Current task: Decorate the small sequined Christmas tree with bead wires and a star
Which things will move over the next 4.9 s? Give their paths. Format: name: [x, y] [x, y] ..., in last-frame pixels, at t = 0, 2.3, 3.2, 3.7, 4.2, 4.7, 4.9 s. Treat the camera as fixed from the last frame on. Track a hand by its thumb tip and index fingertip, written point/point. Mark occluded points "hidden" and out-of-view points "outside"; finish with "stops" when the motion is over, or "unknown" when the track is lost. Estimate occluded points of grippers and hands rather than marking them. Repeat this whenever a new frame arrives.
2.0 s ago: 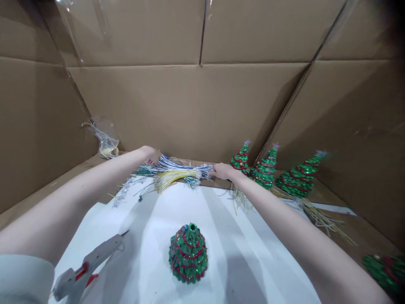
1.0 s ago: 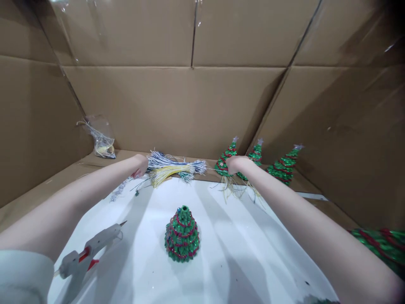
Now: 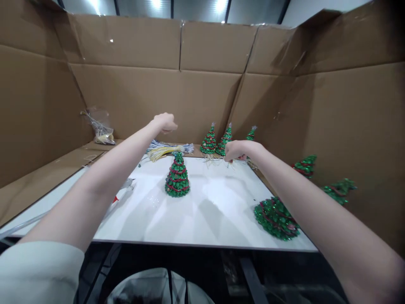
white hot glue gun: [123, 189] hidden [134, 205] stops
thin white wire: [209, 156] [198, 177] stops
right hand: [229, 163]/[231, 163] [177, 193]/[174, 205] [175, 198]/[180, 212] [175, 199]/[180, 213] unknown

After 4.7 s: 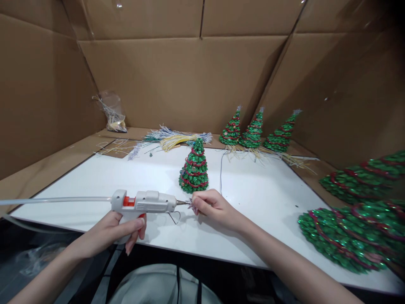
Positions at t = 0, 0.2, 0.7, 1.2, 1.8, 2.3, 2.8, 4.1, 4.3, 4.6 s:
white hot glue gun: [140, 203] [140, 204] [137, 206] [136, 207] [135, 207] [134, 206] [126, 201] [109, 180] stops
small silver star: [191, 203] [191, 204] [191, 206] [190, 208] [189, 208] [189, 208] [193, 198] [246, 182] stops
left hand: [144, 219]/[129, 249] [143, 219]/[131, 248] [139, 222]/[130, 248] [137, 224]/[135, 242] [136, 222]/[138, 239] [136, 224]/[137, 244] [131, 216]/[132, 236] unknown
right hand: [192, 200]/[199, 216] [193, 198]/[199, 216] [192, 201]/[199, 218] [191, 202]/[199, 219] [188, 203]/[197, 219] [189, 203]/[198, 219] [196, 193]/[201, 211] [253, 176]/[243, 190] [250, 178]/[240, 192] [249, 179]/[240, 193]

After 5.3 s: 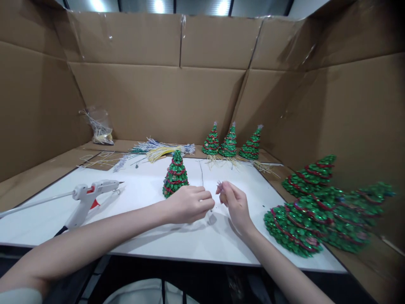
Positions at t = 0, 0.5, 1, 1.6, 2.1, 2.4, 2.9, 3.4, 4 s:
small silver star: [220, 186] [213, 180] [196, 181] [194, 189] [192, 191] [191, 191] [190, 192] [190, 192] [187, 194]
thin white wire: [203, 183] [160, 163] [154, 170] [146, 183] [146, 183] [146, 183] [146, 184] [145, 186] [144, 188]
left hand: [208, 207]/[208, 209] [143, 146]/[140, 143] [170, 169]/[175, 170] [180, 189]/[180, 191] [180, 191]/[180, 192] [181, 192]/[181, 193] [181, 192]/[181, 194] [181, 193]/[181, 194] [180, 194]/[179, 199]
right hand: [224, 182]/[218, 194] [217, 175]/[210, 187] [199, 175]/[198, 191] [195, 183]/[199, 200] [192, 185]/[198, 201] [192, 184]/[198, 201] [191, 185]/[197, 202] [190, 186]/[197, 202] [187, 191]/[194, 205]

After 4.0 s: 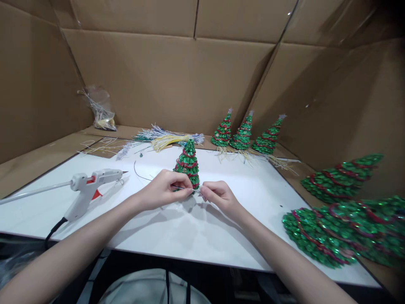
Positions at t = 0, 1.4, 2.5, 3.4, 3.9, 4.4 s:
right hand: [200, 187]/[207, 203] [199, 188]/[204, 203] [198, 188]/[203, 203] [206, 177]/[205, 190] [210, 178]/[204, 195] [215, 181]/[206, 198]

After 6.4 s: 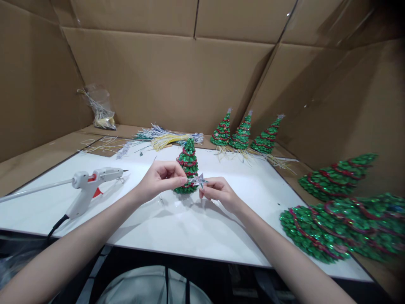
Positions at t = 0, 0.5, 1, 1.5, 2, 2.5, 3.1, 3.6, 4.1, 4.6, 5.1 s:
thin white wire: [154, 160] [154, 161] [152, 169] [153, 173] [154, 175] [152, 175] [150, 177] [149, 181] stops
left hand: [188, 180]/[183, 184] [188, 180]/[183, 184] [191, 184]/[185, 188] [189, 189]/[186, 193] [187, 190]/[187, 193] [189, 186]/[191, 187] [190, 183]/[192, 187] [189, 183]/[192, 189] [192, 185]/[193, 185] [191, 183]/[192, 186] [190, 184]/[190, 188]
right hand: [200, 188]/[200, 198] [203, 188]/[199, 197] [209, 178]/[202, 197] [200, 186]/[199, 202] [199, 186]/[199, 202] [201, 181]/[201, 198] stops

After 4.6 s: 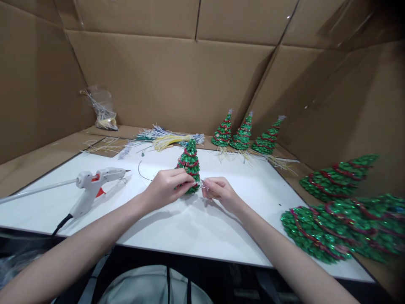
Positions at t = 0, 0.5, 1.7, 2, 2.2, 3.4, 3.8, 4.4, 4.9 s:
small silver star: [203, 184] [202, 185] [205, 184] [217, 176] [227, 170] [261, 163] [246, 165] [222, 173] [217, 175]
thin white wire: [151, 180] [150, 181] [150, 180] [180, 178] [185, 171] [208, 155] [210, 130] [229, 110] [229, 119]
left hand: [193, 184]/[194, 186] [192, 184]/[192, 188] [194, 183]/[195, 186] [191, 179]/[193, 181] [188, 174]/[190, 176] [173, 166]/[172, 170] [180, 141]/[176, 146] [201, 114]/[198, 121] [198, 131]/[193, 135]
right hand: [205, 179]/[205, 197] [205, 181]/[203, 198] [206, 179]/[205, 197] [218, 171]/[217, 189] [228, 165]/[228, 181] [264, 153]/[259, 167] [247, 155]/[244, 168] [222, 165]/[216, 175] [216, 169]/[217, 181]

